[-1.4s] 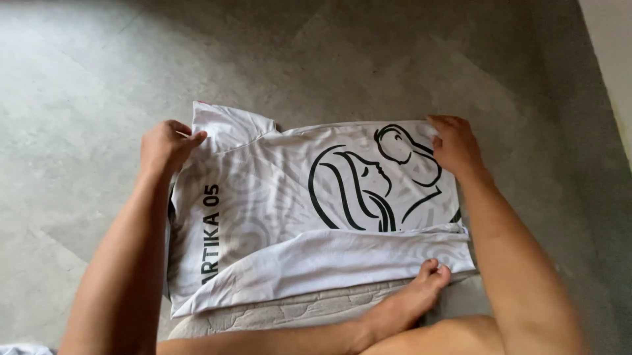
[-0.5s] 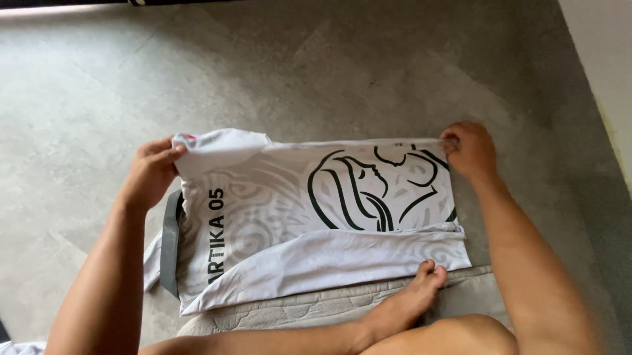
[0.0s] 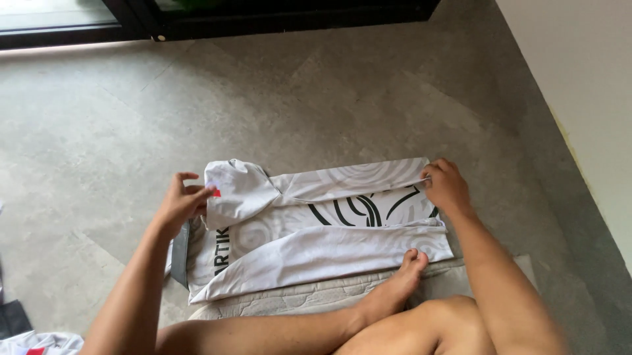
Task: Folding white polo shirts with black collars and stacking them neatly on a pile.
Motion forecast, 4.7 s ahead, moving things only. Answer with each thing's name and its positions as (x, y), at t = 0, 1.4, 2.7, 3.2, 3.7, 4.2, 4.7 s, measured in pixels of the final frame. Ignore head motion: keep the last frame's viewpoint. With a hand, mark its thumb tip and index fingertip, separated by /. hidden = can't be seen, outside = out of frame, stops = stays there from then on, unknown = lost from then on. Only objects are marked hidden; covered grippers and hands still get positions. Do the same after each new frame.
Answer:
left hand: (216, 186)/(197, 177) (221, 217)/(230, 205) (211, 199)/(203, 203) (206, 213)/(186, 203) (200, 192)/(192, 188) (196, 191)/(186, 185) (199, 193)/(196, 194)
right hand: (428, 184)/(426, 181) (422, 195)/(422, 191) (426, 190)/(426, 189) (431, 192)/(433, 190) (426, 185)/(435, 171) (433, 189)/(434, 163) (438, 189)/(427, 176)

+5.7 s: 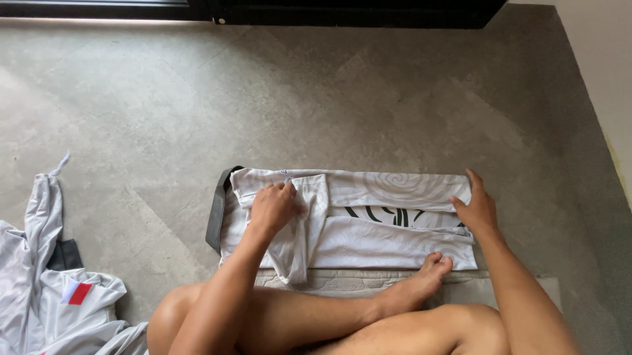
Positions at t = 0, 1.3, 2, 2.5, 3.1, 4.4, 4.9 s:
left hand: (301, 210)/(291, 196) (261, 203)/(228, 186) (249, 203)/(232, 197) (306, 210)/(297, 180) (247, 169)/(254, 156) (245, 175)/(244, 174) (250, 170)/(248, 172)
right hand: (451, 196)/(469, 168) (459, 203)/(459, 186) (457, 207)/(455, 199) (377, 217)/(367, 194) (409, 199)/(413, 175) (408, 196)/(414, 173) (409, 194)/(414, 170)

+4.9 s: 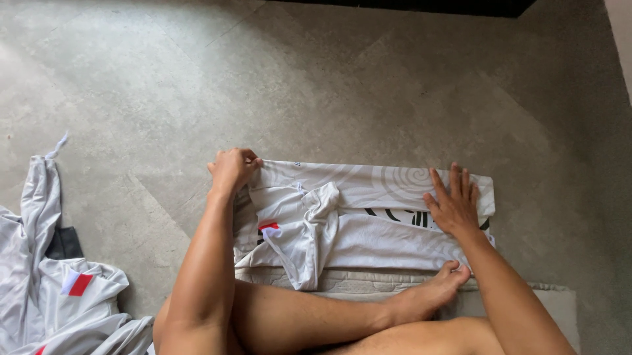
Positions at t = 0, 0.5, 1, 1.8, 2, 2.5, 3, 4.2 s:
left hand: (260, 161)/(257, 162) (257, 168)/(255, 162) (259, 169)/(257, 164) (329, 204)/(327, 174) (320, 195)/(305, 163) (310, 186)/(293, 157) (312, 186)/(300, 177) (264, 213)/(275, 199)
right hand: (425, 194)/(433, 170) (429, 192)/(437, 169) (440, 187)/(453, 166) (421, 197)/(423, 171) (435, 194)/(441, 171) (445, 193)/(453, 171) (401, 207)/(408, 165) (436, 196)/(439, 194)

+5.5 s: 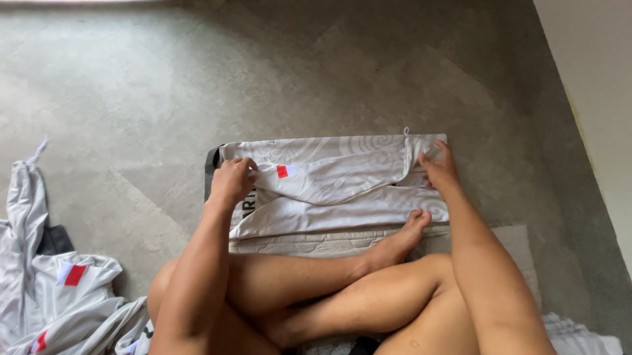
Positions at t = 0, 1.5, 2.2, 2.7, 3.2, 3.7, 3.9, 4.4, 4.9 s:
white printed polo shirt with black collar: (329, 185) (335, 187) (336, 187) (335, 189) (335, 186) (330, 183) (329, 184) (334, 187) (310, 184)
left hand: (255, 177)/(253, 171) (237, 168)/(239, 163) (232, 156)/(233, 151) (228, 154)/(229, 147) (283, 164)/(262, 137) (292, 172)/(259, 143) (290, 173)/(257, 145) (278, 169)/(245, 145) (256, 165)/(220, 142)
right hand: (420, 154)/(436, 141) (444, 159)/(444, 150) (455, 159)/(454, 148) (447, 162)/(450, 148) (379, 156)/(384, 136) (385, 162)/(393, 143) (409, 162)/(418, 144) (404, 164)/(420, 144) (412, 157)/(418, 139)

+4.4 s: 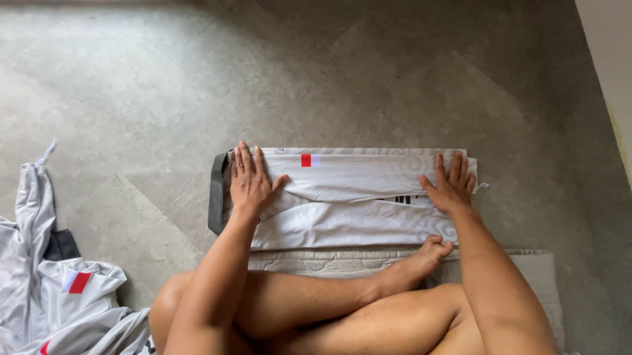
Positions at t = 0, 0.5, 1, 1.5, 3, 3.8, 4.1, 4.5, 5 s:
white printed polo shirt with black collar: (346, 198) (321, 194) (298, 188) (300, 190) (307, 190) (286, 189) stops
left hand: (289, 177)/(256, 150) (266, 172)/(230, 146) (312, 180)/(309, 145) (405, 176)/(428, 160) (400, 148)/(405, 152) (376, 141)/(371, 130) (382, 146)/(373, 139) (381, 149)/(369, 133) (401, 179)/(397, 146)
right hand: (421, 177)/(439, 156) (430, 171)/(438, 151) (426, 205)/(433, 199) (429, 197)/(435, 196) (404, 202)/(414, 196) (376, 205)/(383, 195) (378, 205)/(385, 192) (376, 205)/(384, 194) (369, 209)/(375, 208)

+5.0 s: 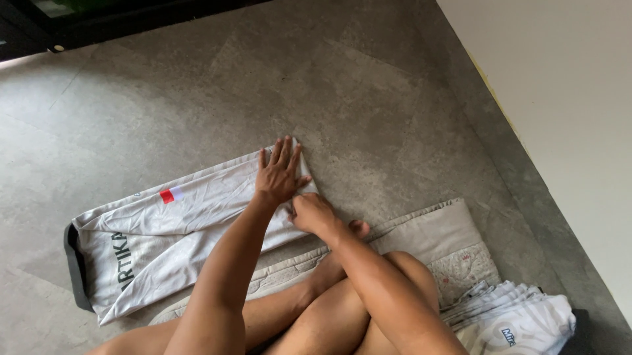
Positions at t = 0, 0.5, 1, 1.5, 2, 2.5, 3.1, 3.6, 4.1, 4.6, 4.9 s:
white printed polo shirt with black collar: (196, 227) (197, 227) (200, 226) (200, 225) (220, 221) (229, 212) (245, 202) (233, 215) (253, 194) (242, 202) (261, 188)
left hand: (311, 177)/(299, 146) (313, 179)/(300, 146) (301, 194)/(296, 161) (299, 169)/(309, 159) (304, 136)/(310, 136) (271, 156)/(276, 155) (273, 159)/(275, 153) (216, 195)/(219, 188) (242, 172)/(245, 166) (204, 195)/(211, 188) (225, 181)/(230, 175)
right hand: (287, 216)/(296, 213) (299, 225)/(308, 221) (315, 192)/(325, 185) (312, 210)/(324, 202) (332, 190)/(335, 181) (294, 211)/(297, 199) (306, 203)/(307, 196) (266, 239)/(260, 228) (285, 212)/(285, 203) (255, 239)/(250, 231) (279, 219)/(277, 211)

